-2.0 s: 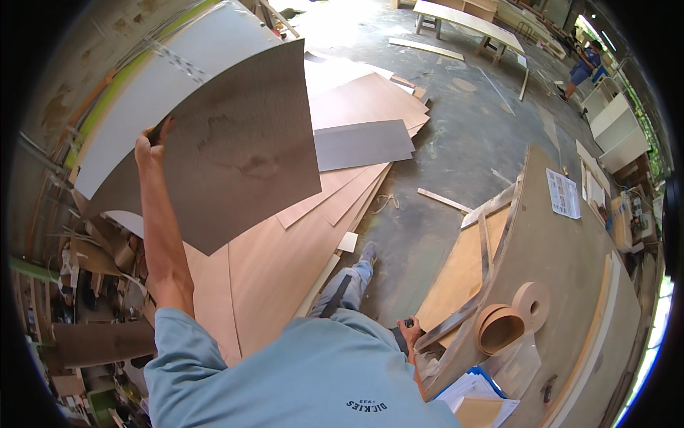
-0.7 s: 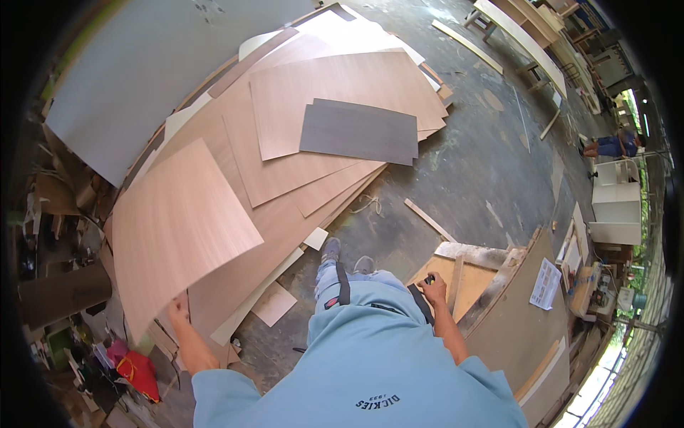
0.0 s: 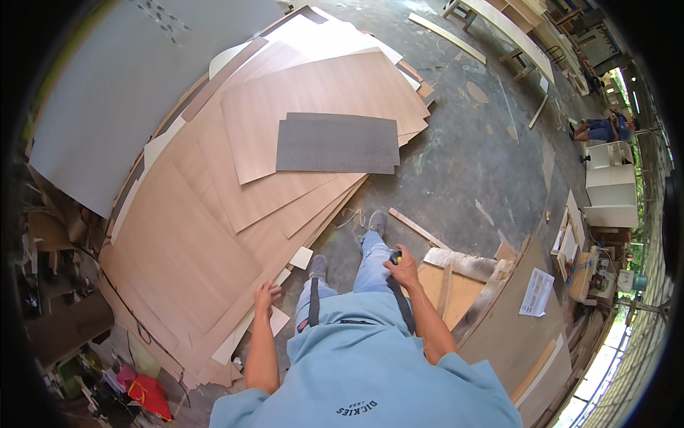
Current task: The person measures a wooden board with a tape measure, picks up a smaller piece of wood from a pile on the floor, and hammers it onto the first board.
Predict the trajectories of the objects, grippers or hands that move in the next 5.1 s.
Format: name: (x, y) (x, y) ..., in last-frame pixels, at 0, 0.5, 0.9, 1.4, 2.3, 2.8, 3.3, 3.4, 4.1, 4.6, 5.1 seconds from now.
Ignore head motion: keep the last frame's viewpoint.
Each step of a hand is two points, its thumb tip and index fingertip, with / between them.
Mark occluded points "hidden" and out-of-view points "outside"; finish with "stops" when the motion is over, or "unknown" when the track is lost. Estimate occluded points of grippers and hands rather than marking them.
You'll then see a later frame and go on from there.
black and yellow tape measure: (395, 257) (358, 227) (350, 256) (360, 272) (355, 266) (357, 265) (356, 267) (357, 265) stops
large wood-grain laminate sheet: (315, 102) (315, 102) (315, 102) (293, 137) (311, 135) (328, 135) (322, 149) (328, 144) (326, 150) (327, 156) (300, 130)
long wood-grain laminate sheet: (246, 198) (246, 198) (246, 198) (246, 198) (246, 198) (246, 198) (246, 198) (256, 212) (256, 222) (267, 228) (250, 203)
wood-grain laminate sheet: (310, 209) (310, 209) (310, 209) (310, 209) (310, 209) (310, 209) (310, 209) (310, 209) (310, 209) (316, 217) (318, 148)
left hand: (269, 282)/(272, 281) (351, 215)/(358, 216) (354, 248)/(346, 253) (361, 267)/(353, 272) (356, 262)/(351, 265) (358, 259)/(352, 263) (358, 261)/(352, 264) (358, 261)/(352, 265) (361, 259)/(354, 261) stops
right hand: (384, 263)/(397, 246) (359, 230)/(353, 204) (367, 201)/(365, 205) (353, 169)/(355, 176) (345, 134)/(345, 135) (345, 145)/(346, 148) (352, 167)/(355, 172) (353, 159)/(355, 165) (364, 167)/(370, 171) (374, 167)/(375, 168) (352, 112)/(356, 118)

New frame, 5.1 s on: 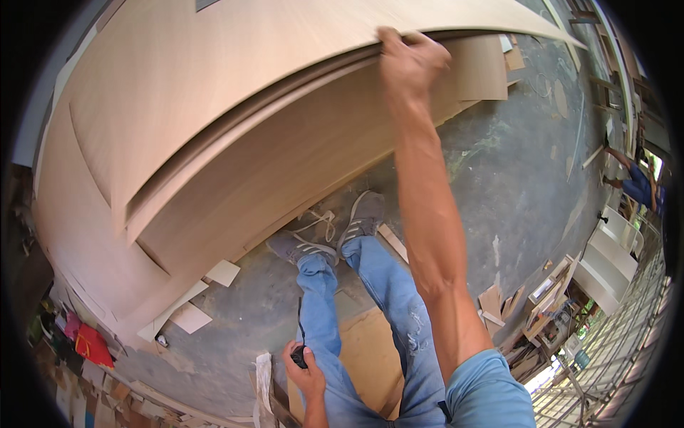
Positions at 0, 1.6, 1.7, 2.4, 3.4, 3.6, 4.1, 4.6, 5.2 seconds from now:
black and yellow tape measure: (299, 356) (288, 349) (283, 346) (188, 353) outside outside outside outside outside
large wood-grain laminate sheet: (256, 43) (326, 47) (329, 34) (262, 28) stops
long wood-grain laminate sheet: (123, 219) (186, 176) (173, 172) (165, 175) (165, 175) (165, 175) (165, 175) hidden hidden
wood-grain laminate sheet: (256, 112) (449, 121) (461, 118) hidden hidden hidden outside outside outside
left hand: (307, 350)/(295, 343) (288, 339)/(278, 332) (285, 339)/(275, 333) (187, 350)/(188, 343) outside outside outside outside outside
right hand: (385, 34)/(391, 55) (427, 115)/(418, 128) (433, 127)/(423, 146) (600, 380)/(592, 374) unknown

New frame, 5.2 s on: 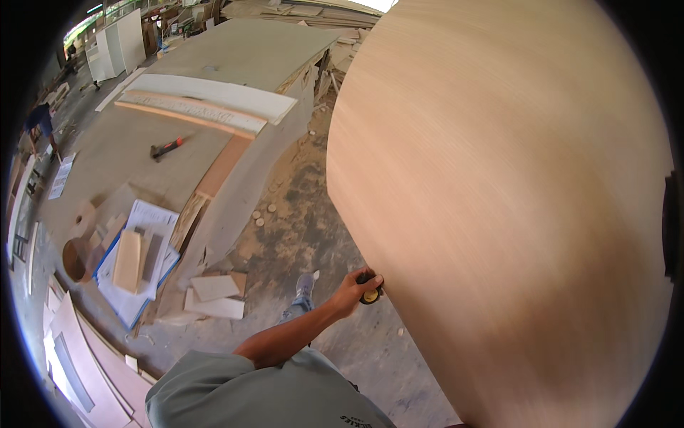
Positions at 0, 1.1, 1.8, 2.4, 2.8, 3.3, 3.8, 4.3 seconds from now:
black and yellow tape measure: (369, 289) (327, 74) (277, 54) (275, 67) (315, 100) (323, 133) (295, 153) (300, 162)
wood-grain laminate sheet: (502, 203) outside (320, 7) (299, 30) (295, 30) (288, 35) stops
long white laminate strip: (219, 91) (219, 91) (219, 91) (219, 91) (219, 91) (219, 91) (210, 95) (210, 68)
left hand: (380, 277)/(381, 279) (337, 68)/(316, 66) (283, 52)/(269, 50) (278, 66)/(268, 64) (308, 96)/(304, 101) (314, 131)/(313, 135) (291, 147)/(290, 151) (291, 158)/(290, 162)
right hand: (565, 396)/(588, 383) (465, 72)/(468, 69) (369, 55)/(368, 55) (324, 57)/(324, 60) (329, 54)/(327, 63) (308, 107)/(310, 111) (274, 115)/(273, 120) (269, 77)/(268, 85)

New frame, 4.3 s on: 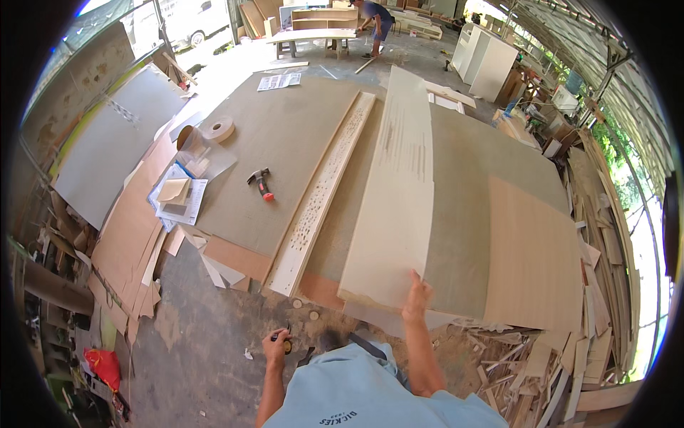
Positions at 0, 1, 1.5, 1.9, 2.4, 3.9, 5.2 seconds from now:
black and yellow tape measure: (282, 341) (261, 304) (266, 290) (267, 290) hidden hidden hidden
long white laminate strip: (401, 177) (483, 233) (486, 240) stops
T-shaped wooden fence board: (323, 187) (323, 189) (329, 194) (321, 194) (322, 189) (311, 195) (308, 191)
claw hammer with red and black handle: (261, 184) (261, 184) (261, 184) (261, 184) (261, 184) (316, 269) (309, 255)
left hand: (285, 331)/(286, 331) (264, 292)/(262, 292) (273, 291)/(268, 289) (276, 291)/(279, 290) (279, 289)/(287, 277) (268, 281)/(275, 280) (265, 277)/(271, 280)
right hand: (414, 272)/(409, 276) (472, 345)/(475, 348) (350, 301)/(353, 307) (319, 292)/(328, 304) (264, 223)/(276, 232) (311, 267)/(307, 276) (307, 250)/(300, 257)

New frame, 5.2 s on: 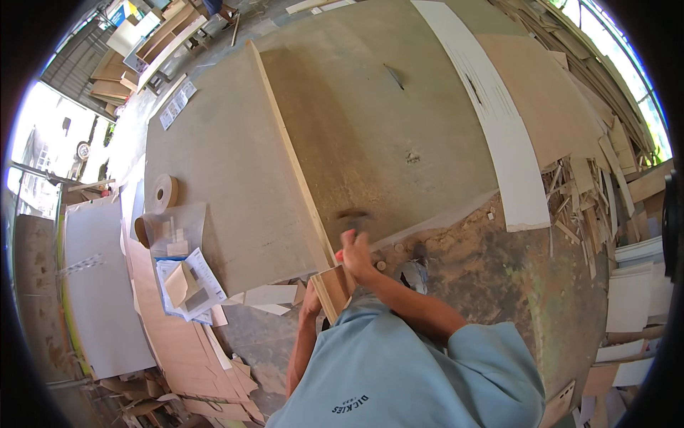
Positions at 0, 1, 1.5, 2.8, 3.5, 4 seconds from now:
black and yellow tape measure: hidden hidden hidden (334, 400) (304, 318) (382, 275)
T-shaped wooden fence board: (294, 171) (297, 208) (286, 216) (293, 242) (281, 178) (335, 152)
claw hammer with red and black handle: (351, 227) (326, 179) (297, 186) (269, 166) (382, 195) (499, 194)
left hand: (328, 281)/(334, 277) (322, 348)/(327, 334) (321, 361)/(326, 347) (342, 407)/(346, 389) (318, 311)/(303, 283) (403, 270)/(352, 264)
right hand: (348, 226)/(346, 237) (318, 177)/(316, 185) (296, 189)/(298, 199) (271, 160)/(273, 173) (387, 199)/(388, 207) (502, 197)/(496, 201)

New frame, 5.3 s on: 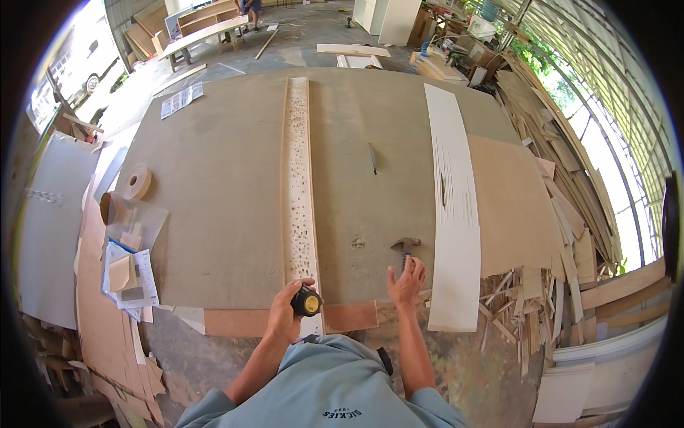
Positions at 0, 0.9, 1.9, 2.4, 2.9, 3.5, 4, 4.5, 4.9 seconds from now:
black and yellow tape measure: (307, 303) (368, 284) (430, 222) (430, 184) (410, 171) (408, 170) (407, 169) (408, 168) (399, 168)
T-shaped wooden fence board: (299, 198) (299, 198) (299, 198) (291, 194) (290, 190) (291, 189) (291, 188) (291, 191) (280, 189)
left hand: (297, 283)/(311, 284) (359, 280)/(353, 275) (323, 239)/(313, 234) (313, 275)/(276, 255) (310, 276)/(276, 260) (310, 276)/(276, 261) (310, 277)/(277, 260) (311, 276)/(278, 261) (299, 276)/(267, 260)
right hand: (392, 269)/(409, 259) (357, 292)/(361, 275) (430, 225)/(426, 217) (429, 187)/(427, 181) (408, 175)/(406, 170) (405, 174)/(404, 169) (405, 174)/(403, 168) (406, 172)/(405, 168) (398, 171)/(396, 168)

